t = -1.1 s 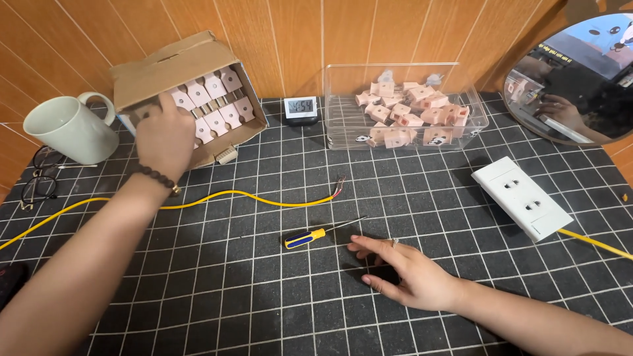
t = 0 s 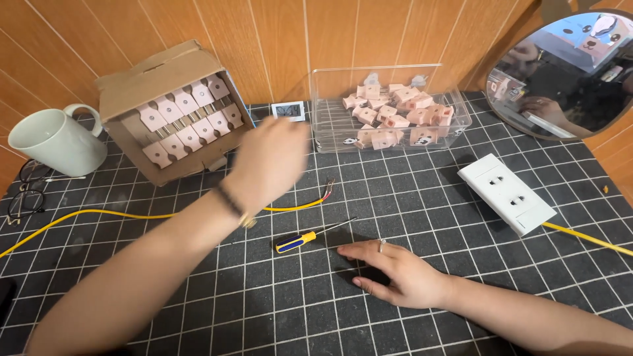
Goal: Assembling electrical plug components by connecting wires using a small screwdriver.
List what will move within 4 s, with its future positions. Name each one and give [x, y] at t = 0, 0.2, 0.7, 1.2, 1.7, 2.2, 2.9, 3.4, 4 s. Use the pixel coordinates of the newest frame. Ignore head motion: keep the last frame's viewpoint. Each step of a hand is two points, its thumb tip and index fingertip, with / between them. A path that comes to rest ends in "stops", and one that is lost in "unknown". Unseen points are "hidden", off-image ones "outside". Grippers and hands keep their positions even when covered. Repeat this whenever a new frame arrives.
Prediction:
pink electrical plug: [369, 91] [369, 91] [380, 97] [372, 84] [342, 244] [369, 228] [385, 208] [377, 214] [388, 222]
yellow and blue screwdriver: [309, 237] [309, 237] [309, 237] [309, 237] [309, 237] [310, 236] [296, 212] [320, 240] [327, 248]
left hand: [293, 148]/[296, 148] [357, 113]/[366, 119] [361, 103]/[370, 98] [363, 98]/[358, 94] [325, 267]/[329, 272] [318, 253]/[329, 233] [297, 221]/[294, 208] [311, 246]/[322, 234] [320, 253]/[326, 242]
right hand: [357, 284]/[341, 251] [358, 283]/[341, 259] [359, 279]/[344, 267] [358, 277]/[344, 267] [361, 285]/[360, 235] [369, 246]/[365, 209] [400, 206]/[372, 193] [392, 218]/[365, 198] [370, 243]/[377, 215]

